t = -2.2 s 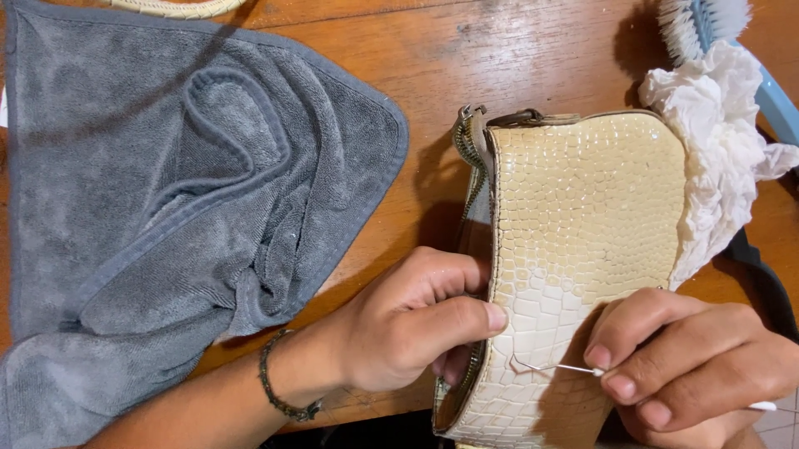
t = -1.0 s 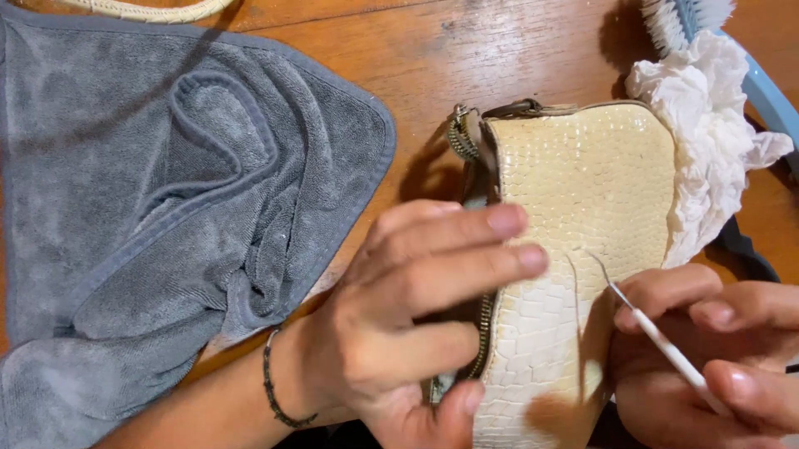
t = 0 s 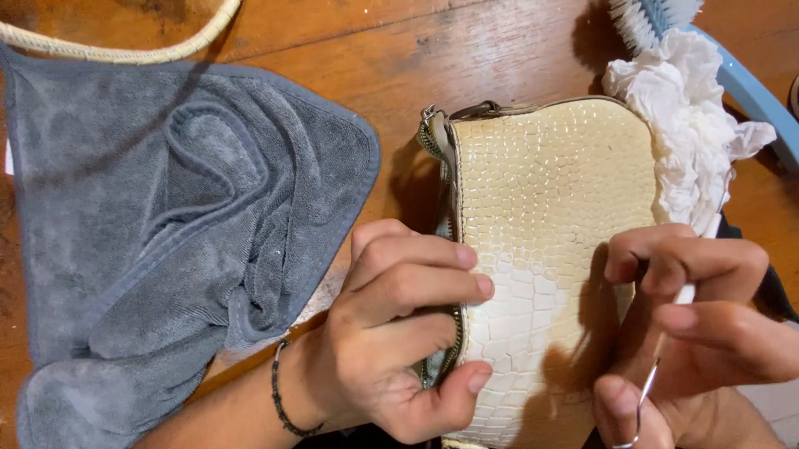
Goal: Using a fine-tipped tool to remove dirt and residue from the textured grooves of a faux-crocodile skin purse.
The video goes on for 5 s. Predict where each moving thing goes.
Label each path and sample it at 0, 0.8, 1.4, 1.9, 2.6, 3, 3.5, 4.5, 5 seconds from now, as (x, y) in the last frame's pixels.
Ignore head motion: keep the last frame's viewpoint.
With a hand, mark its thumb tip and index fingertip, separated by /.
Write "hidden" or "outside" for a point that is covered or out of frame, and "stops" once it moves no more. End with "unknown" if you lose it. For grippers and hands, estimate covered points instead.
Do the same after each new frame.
white-handled metal pick: (684, 297) (659, 313) (658, 329) (651, 320) stops
cream faux-crocodile purse: (549, 272) (564, 294) (573, 285) stops
left hand: (483, 370)/(440, 354) (482, 425)/(456, 373) (484, 354)/(452, 367) (487, 363)/(462, 361) (493, 359)/(464, 360) (494, 365)/(460, 365) (490, 363)/(457, 363) (495, 363)/(459, 366) (498, 376)/(472, 365)
right hand: (617, 385)/(692, 331) (566, 357)/(550, 329) (528, 376)/(546, 332) (514, 376)/(545, 327) (516, 373)/(546, 331) (520, 373)/(546, 330) (518, 372)/(547, 327) (516, 378)/(545, 332) (524, 378)/(547, 330)

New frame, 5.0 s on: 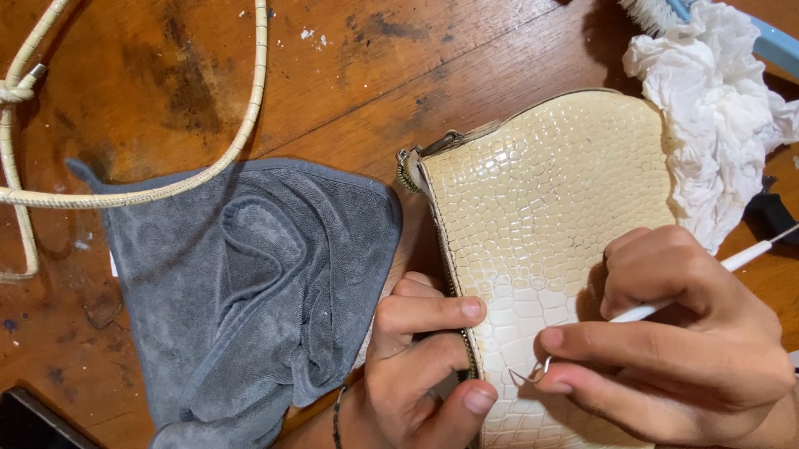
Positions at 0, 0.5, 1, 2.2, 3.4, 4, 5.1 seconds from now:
white-handled metal pick: (662, 303) (659, 302) (661, 301) (673, 298) (696, 400) (723, 408) (706, 408)
cream faux-crocodile purse: (562, 282) (560, 283) (561, 283) (562, 283) (561, 300) (564, 294) (559, 293)
left hand: (482, 387)/(481, 377) (481, 388)/(484, 376) (482, 389)/(485, 375) (483, 391)/(481, 376) (470, 385)/(466, 363) (491, 399)/(482, 379) (487, 390)/(489, 363)
right hand: (538, 384)/(549, 332) (538, 381)/(550, 330) (534, 379)/(550, 327) (554, 375)/(563, 322) (618, 388)/(597, 364) (604, 396)/(636, 397) (590, 403)/(618, 400)

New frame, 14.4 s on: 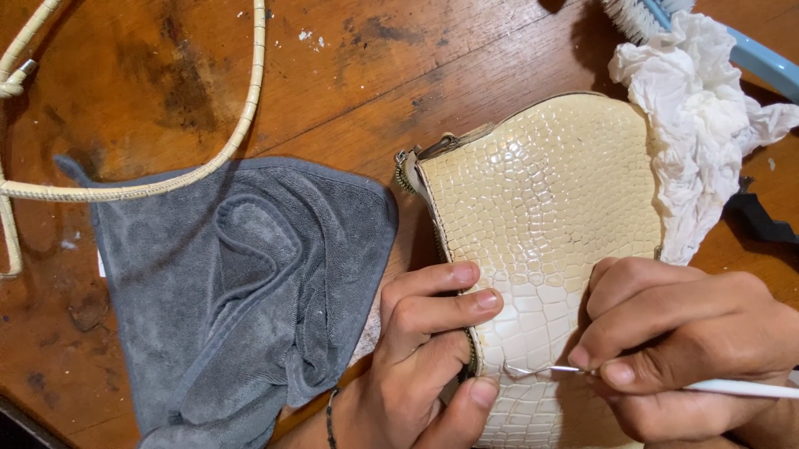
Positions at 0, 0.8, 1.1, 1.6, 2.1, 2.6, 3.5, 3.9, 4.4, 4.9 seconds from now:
white-handled metal pick: (693, 384) (691, 381) (707, 376) (690, 363) (672, 361) stops
left hand: (482, 380)/(487, 356) (482, 379)/(493, 347) (475, 384)/(464, 367) (462, 350)/(453, 357) (459, 351)/(440, 360) stops
right hand: (591, 393)/(610, 385) (593, 389)/(610, 380) (605, 389)/(642, 372) (643, 374)/(622, 365) (627, 374)/(606, 364) (626, 369)/(604, 362) stops

